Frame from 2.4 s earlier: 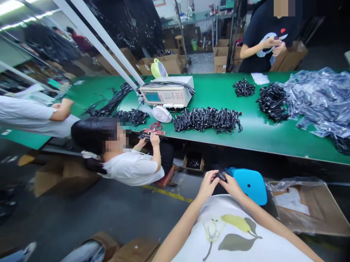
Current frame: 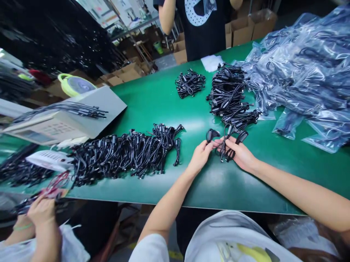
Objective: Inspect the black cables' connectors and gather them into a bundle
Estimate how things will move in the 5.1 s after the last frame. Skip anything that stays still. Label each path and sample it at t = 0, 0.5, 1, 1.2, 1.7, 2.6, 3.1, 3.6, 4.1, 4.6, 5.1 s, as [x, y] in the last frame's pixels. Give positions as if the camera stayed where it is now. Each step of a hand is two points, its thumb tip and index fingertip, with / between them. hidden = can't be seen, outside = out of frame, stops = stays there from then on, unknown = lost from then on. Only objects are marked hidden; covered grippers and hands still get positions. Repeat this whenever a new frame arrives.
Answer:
bundle of black cables: [235, 145] [231, 148] [225, 155] [225, 154] [226, 153] [225, 158] [224, 159] [234, 144] [235, 139] [235, 140] [231, 150]
coiled black cable: [211, 136] [195, 144] [195, 144] [195, 144] [195, 144] [195, 144] [195, 144] [195, 144] [195, 144] [195, 144] [200, 148]
left hand: [212, 144]/[216, 144] [206, 144]/[205, 140] [211, 149]/[206, 150] [211, 149]/[208, 149] [210, 149]/[209, 147] [208, 155]/[212, 143] [210, 155]/[215, 146] [220, 165]/[221, 152] [218, 156]/[219, 153] [217, 155]/[218, 150] [199, 144]/[201, 141]
right hand: [224, 141]/[219, 141] [219, 148]/[213, 149] [214, 156]/[208, 159] [214, 156]/[209, 159] [214, 156]/[210, 158] [212, 164]/[217, 167] [211, 165]/[212, 164] [225, 137]/[224, 141] [228, 141]/[227, 140] [226, 140]/[228, 141] [217, 147]/[220, 149]

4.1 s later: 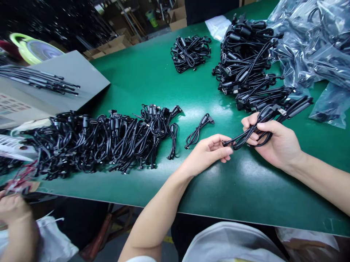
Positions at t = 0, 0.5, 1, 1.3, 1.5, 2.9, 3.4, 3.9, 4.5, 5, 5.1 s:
bundle of black cables: [268, 124] [266, 125] [256, 141] [254, 141] [255, 143] [251, 155] [249, 154] [256, 133] [256, 128] [252, 137] [247, 137]
coiled black cable: [199, 130] [199, 130] [206, 136] [210, 133] [214, 137] [220, 142] [222, 147] [242, 132] [245, 129] [242, 136] [239, 139]
left hand: [235, 149]/[234, 144] [232, 147]/[232, 140] [203, 131]/[206, 128] [215, 138]/[213, 128] [220, 137]/[218, 130] [217, 137]/[214, 128] [221, 138]/[218, 130] [235, 151]/[234, 147] [238, 157]/[233, 153] [239, 165]/[238, 166] [239, 167]/[238, 172]
right hand: [255, 126]/[253, 124] [251, 125]/[253, 125] [234, 136]/[237, 139] [232, 134]/[234, 134] [231, 138]/[229, 133] [227, 151]/[230, 149] [227, 150]/[229, 151] [243, 125]/[238, 126] [247, 120]/[241, 118] [241, 126]/[236, 125] [239, 130]/[236, 126]

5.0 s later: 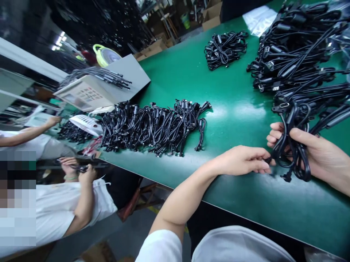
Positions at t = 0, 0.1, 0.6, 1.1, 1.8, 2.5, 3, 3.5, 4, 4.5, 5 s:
bundle of black cables: [295, 140] [289, 139] [291, 149] [286, 153] [279, 161] [279, 162] [279, 161] [279, 160] [280, 161] [285, 157] [299, 139]
coiled black cable: [201, 134] [201, 134] [196, 130] [247, 135] [254, 152] [260, 156] [262, 155] [259, 149] [261, 152] [267, 150] [287, 134]
left hand: [274, 167]/[272, 169] [274, 170]/[272, 175] [209, 134]/[205, 121] [251, 136]/[247, 126] [258, 139]/[249, 140] [257, 140]/[253, 132] [263, 147]/[252, 137] [256, 143]/[250, 128] [259, 144]/[253, 131] [260, 145]/[251, 127] [271, 165]/[265, 152]
right hand: [282, 126]/[273, 125] [278, 130]/[274, 126] [270, 135]/[267, 134] [263, 149]/[260, 145] [253, 160]/[255, 156] [255, 160]/[262, 160] [255, 162]/[259, 158] [256, 158]/[264, 158] [257, 158]/[262, 158] [263, 150]/[270, 156] [283, 129]/[280, 133]

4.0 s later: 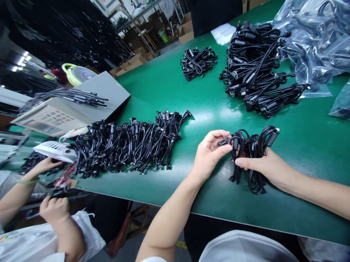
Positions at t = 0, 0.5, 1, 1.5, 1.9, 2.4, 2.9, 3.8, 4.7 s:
bundle of black cables: [253, 159] [256, 154] [265, 136] [264, 138] [264, 138] [262, 137] [264, 138] [258, 50] hidden
coiled black cable: [237, 153] [242, 150] [255, 134] [254, 134] [254, 134] [254, 134] hidden hidden hidden
left hand: [233, 146]/[227, 135] [234, 147]/[226, 130] [246, 164]/[241, 152] [243, 162]/[238, 157] [243, 162]/[238, 157] [245, 162]/[240, 154] [244, 165]/[243, 151] [208, 133]/[208, 124] [223, 129]/[221, 124]
right hand: [234, 160]/[240, 158] [238, 151]/[246, 156] [251, 129]/[251, 132] [252, 132]/[249, 135] [252, 132]/[249, 135] [251, 131]/[249, 131] [256, 128]/[251, 130] [253, 50]/[263, 17] [241, 152]/[236, 134]

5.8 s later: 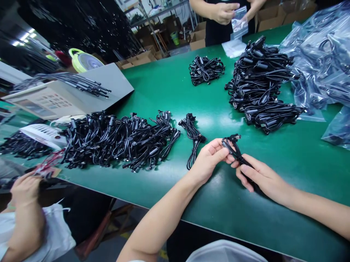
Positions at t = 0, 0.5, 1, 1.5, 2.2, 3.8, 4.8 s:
coiled black cable: [238, 156] [237, 158] [243, 169] [243, 166] [264, 145] [268, 161] [254, 167]
coiled black cable: hidden hidden hidden hidden hidden [182, 112] [239, 164]
left hand: [230, 149]/[231, 147] [228, 146]/[232, 151] [233, 150]/[235, 157] [235, 150]/[238, 152] [254, 173]/[251, 175] [183, 127]/[180, 120] [235, 155]/[229, 157]
right hand: [238, 165]/[235, 171] [239, 171]/[236, 172] [235, 170]/[234, 173] [236, 167]/[241, 175] [255, 145]/[258, 142] [248, 152]/[236, 151] [234, 172]/[233, 174]

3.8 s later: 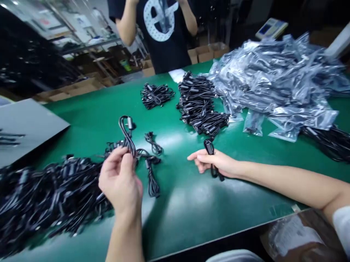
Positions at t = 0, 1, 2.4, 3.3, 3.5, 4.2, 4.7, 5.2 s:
coiled black cable: [212, 159] [206, 167] [209, 170] [209, 172] [209, 172] [213, 148] stops
coiled black cable: [127, 138] [193, 169] [200, 172] [196, 170] [196, 172] [202, 149] stops
left hand: [131, 152]/[128, 147] [185, 163]/[184, 166] [190, 167]/[182, 153] [183, 163]/[183, 158] [184, 163]/[184, 158] [203, 174]/[198, 172] stops
right hand: [195, 157]/[189, 158] [191, 177]/[194, 180] [195, 168]/[193, 178] [190, 174]/[194, 174] [190, 172]/[193, 175] [200, 141]/[197, 142] stops

